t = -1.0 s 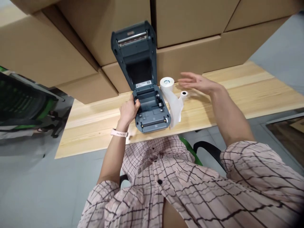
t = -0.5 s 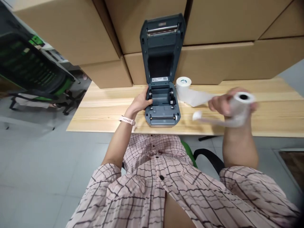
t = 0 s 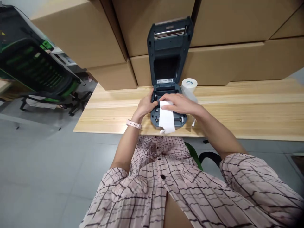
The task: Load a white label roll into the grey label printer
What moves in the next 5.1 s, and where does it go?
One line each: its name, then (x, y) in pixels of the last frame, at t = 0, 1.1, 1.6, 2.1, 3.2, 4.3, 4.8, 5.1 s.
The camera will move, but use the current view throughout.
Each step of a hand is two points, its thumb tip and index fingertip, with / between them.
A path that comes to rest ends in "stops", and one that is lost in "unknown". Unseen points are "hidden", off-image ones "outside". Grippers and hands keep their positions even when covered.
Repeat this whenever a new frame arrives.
grey label printer: (167, 89) (167, 89) (167, 89) (167, 89) (167, 89) (168, 99) (168, 102) (168, 102)
right hand: (162, 106)/(159, 102) (168, 129)/(160, 118) (173, 124)/(160, 119) (170, 124)/(160, 119) (168, 123)/(160, 118) (186, 101)/(174, 93) (180, 118)/(169, 109) (181, 118)/(170, 110)

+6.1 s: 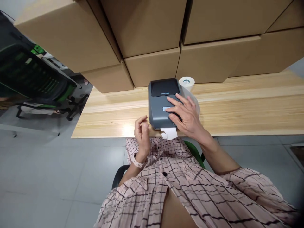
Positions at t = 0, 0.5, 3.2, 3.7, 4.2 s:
grey label printer: (165, 103) (166, 96) (163, 88) stops
large white label roll: (186, 85) (186, 85) (181, 85) (164, 101) (164, 100)
left hand: (146, 123)/(147, 119) (153, 116)/(146, 106) (150, 106)/(150, 94) stops
right hand: (169, 115)/(165, 112) (185, 102)/(193, 70) (176, 99)/(171, 90) (161, 110)/(161, 102) (163, 129)/(158, 116)

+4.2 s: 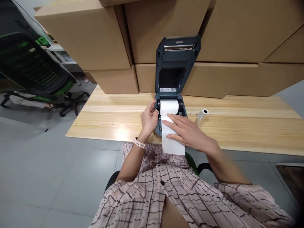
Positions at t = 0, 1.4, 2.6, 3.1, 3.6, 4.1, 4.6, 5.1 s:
grey label printer: (170, 94) (170, 94) (174, 100) (172, 111) stops
left hand: (156, 111)/(158, 100) (159, 109)/(156, 99) (168, 137)/(151, 117) (164, 119)/(149, 106) (164, 121)/(157, 109) (174, 149)/(170, 153) (151, 133)/(152, 134) (161, 132)/(151, 117)
right hand: (167, 136)/(162, 122) (163, 141)/(163, 125) (194, 79)/(177, 80) (183, 121)/(191, 104) (183, 122)/(187, 107) (183, 122)/(188, 107) (171, 126)/(169, 116) (177, 132)/(177, 114)

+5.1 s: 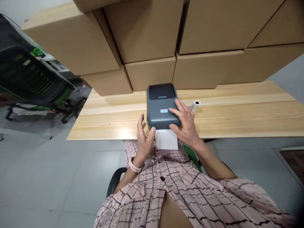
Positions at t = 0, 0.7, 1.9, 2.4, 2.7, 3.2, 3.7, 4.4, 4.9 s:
grey label printer: (162, 106) (164, 101) (161, 91) stops
large white label roll: hidden hidden (160, 102) (181, 85) (193, 82) (182, 89) stops
small white paper roll: (195, 106) (195, 106) (195, 106) (195, 106) (195, 106) (195, 106) (215, 105) (160, 109) (162, 108)
left hand: (154, 126)/(144, 113) (141, 116)/(145, 103) (151, 107)/(151, 102) (151, 107)/(152, 103) (150, 108)/(153, 102) (150, 108)/(153, 104) (150, 108)/(153, 104) (151, 108)/(153, 102) (151, 107)/(152, 102)
right hand: (168, 124)/(168, 107) (187, 115)/(183, 95) (157, 108)/(153, 95) (180, 94)/(166, 67) (189, 83)/(191, 62) (190, 89)/(190, 76) (215, 106)/(201, 103) (159, 113)/(154, 101) (160, 121)/(158, 117)

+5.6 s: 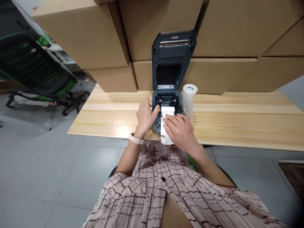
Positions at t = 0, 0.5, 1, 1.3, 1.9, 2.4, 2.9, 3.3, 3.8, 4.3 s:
grey label printer: (167, 93) (167, 93) (170, 98) (172, 101) (169, 108) (169, 108) (169, 108) (170, 106) (169, 93) (167, 93)
left hand: (160, 106)/(153, 97) (170, 117)/(172, 109) (174, 140)/(177, 123) (167, 144)/(172, 139) (162, 115)/(155, 104) (167, 134)/(169, 143) (176, 136)/(173, 144) (172, 135)/(169, 144) (156, 107)/(151, 100) (160, 106)/(155, 95)
right hand: (165, 125)/(160, 120) (171, 129)/(165, 125) unknown

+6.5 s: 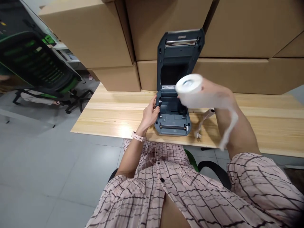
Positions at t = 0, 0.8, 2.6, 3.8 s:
grey label printer: (171, 94) (171, 94) (173, 93) (173, 109)
large white label roll: (191, 91) (171, 105) (171, 105) hidden
left hand: (159, 107)/(158, 94) (158, 107)/(160, 98) (166, 122)/(155, 105) (155, 135)/(154, 136)
right hand: (184, 98)/(180, 90) (169, 133)/(162, 120) (197, 41)/(182, 42) (188, 123)/(179, 118)

